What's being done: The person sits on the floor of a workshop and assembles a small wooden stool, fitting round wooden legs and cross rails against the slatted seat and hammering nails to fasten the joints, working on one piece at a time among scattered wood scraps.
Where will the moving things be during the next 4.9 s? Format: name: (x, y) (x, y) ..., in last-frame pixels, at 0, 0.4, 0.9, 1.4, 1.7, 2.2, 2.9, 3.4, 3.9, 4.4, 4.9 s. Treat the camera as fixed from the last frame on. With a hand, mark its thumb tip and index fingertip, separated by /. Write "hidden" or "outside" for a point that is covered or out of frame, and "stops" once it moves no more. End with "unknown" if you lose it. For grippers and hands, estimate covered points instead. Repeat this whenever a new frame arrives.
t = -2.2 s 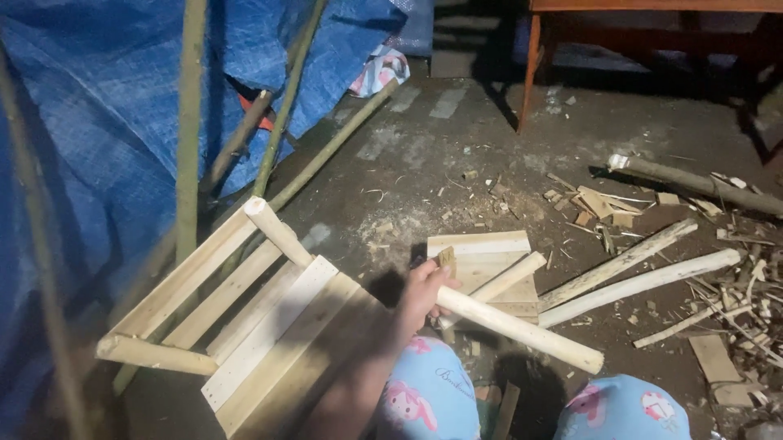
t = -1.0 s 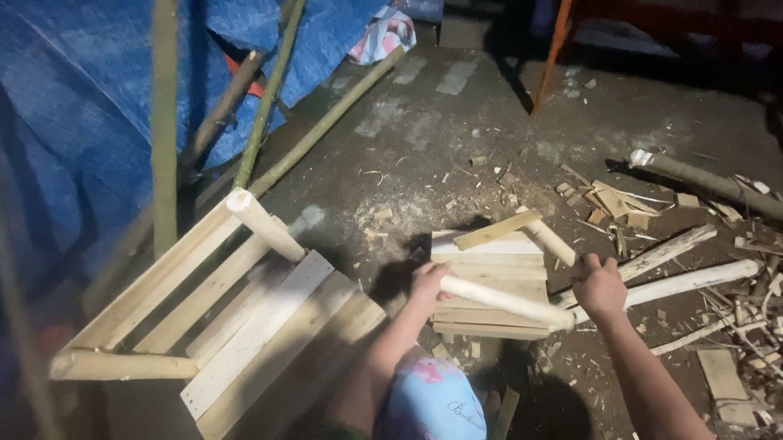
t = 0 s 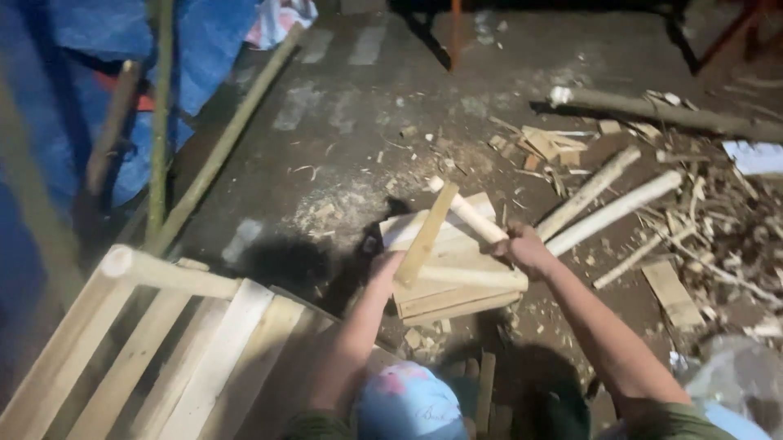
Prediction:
small wooden stool with slatted seat, round legs and cross rail: (453, 257) (575, 256) (600, 287) (608, 299) (614, 312) (616, 309) (629, 311) (626, 312) (635, 305) (637, 312) (630, 310)
left hand: (411, 251)/(403, 255) (521, 229)/(508, 232) (558, 268)/(554, 274) (554, 292)/(534, 289) (565, 311)/(542, 304) (563, 292)/(547, 291) (548, 283)/(538, 282) (576, 305)/(563, 295) (584, 302)/(572, 295) (613, 305)/(588, 290) (590, 282)/(581, 276)
right hand: (495, 252)/(496, 242) (649, 271)/(652, 261) (662, 297)/(670, 291) (669, 307)/(676, 305) (673, 316)/(681, 314) (668, 311)/(683, 307) (740, 324)/(745, 309) (675, 303)/(684, 288) (628, 347)/(639, 321) (603, 368)/(612, 341) (613, 373)/(620, 340)

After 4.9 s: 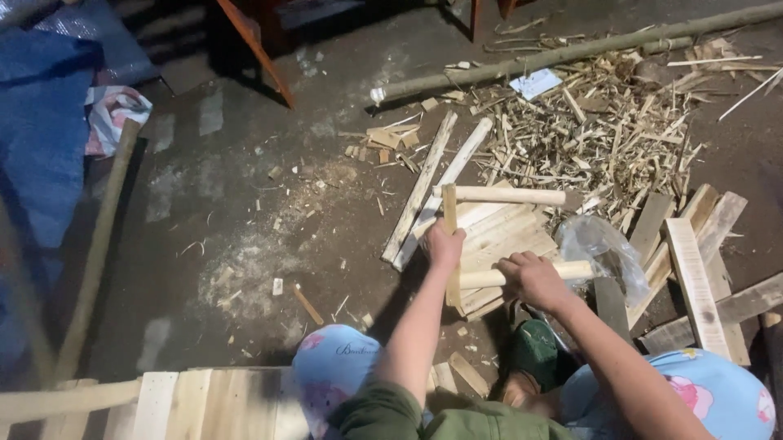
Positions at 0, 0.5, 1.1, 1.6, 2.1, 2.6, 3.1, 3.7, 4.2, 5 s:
left hand: (459, 231)/(453, 230) (462, 232)/(456, 234) (463, 231)/(457, 234) (471, 235)/(460, 234) (471, 229)/(459, 227) (466, 229)/(456, 229) (465, 230)/(457, 231) (462, 230)/(454, 231) (464, 229)/(454, 230) (462, 274)/(459, 276)
right hand: (505, 295)/(499, 266) (500, 307)/(494, 279) (498, 301)/(492, 278) (469, 305)/(471, 275) (467, 301)/(473, 280) (468, 299)/(475, 285) (470, 301)/(473, 277) (471, 303)/(475, 280) (469, 299)/(475, 283) (471, 292)/(472, 282)

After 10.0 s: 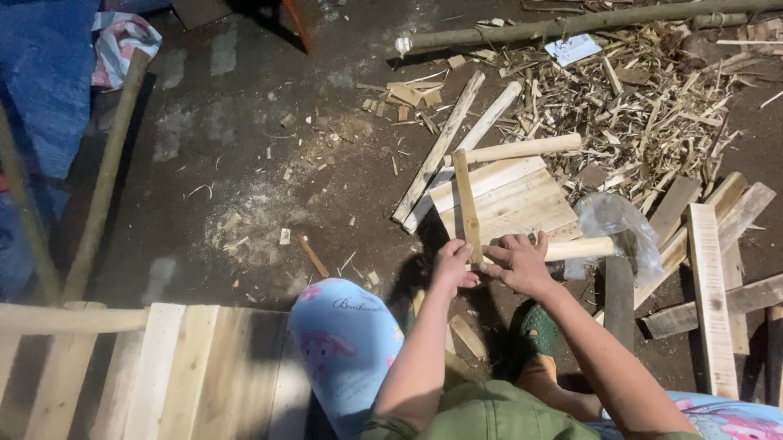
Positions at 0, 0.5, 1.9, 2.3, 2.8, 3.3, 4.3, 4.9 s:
dark claw hammer: hidden hidden (644, 317) (583, 295) (543, 287) (548, 288) (539, 288) (544, 283)
left hand: (469, 246)/(466, 245) (465, 247)/(465, 246) (472, 252)/(475, 251) (478, 247)/(476, 248) (480, 268)/(483, 244) stops
right hand: (481, 267)/(482, 252) (478, 265)/(480, 253) (625, 312)/(626, 304) (596, 320)/(587, 304) (541, 306)/(546, 290) (552, 305)/(549, 296) (546, 310)/(554, 288) (553, 307)/(554, 286)

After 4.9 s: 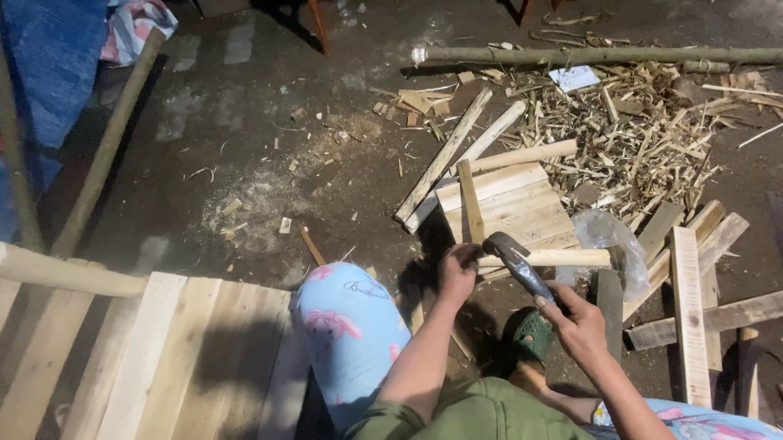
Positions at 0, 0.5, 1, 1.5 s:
left hand: (473, 265)/(479, 249) (475, 264)/(478, 247) (475, 269)/(466, 237) (477, 269)/(476, 243)

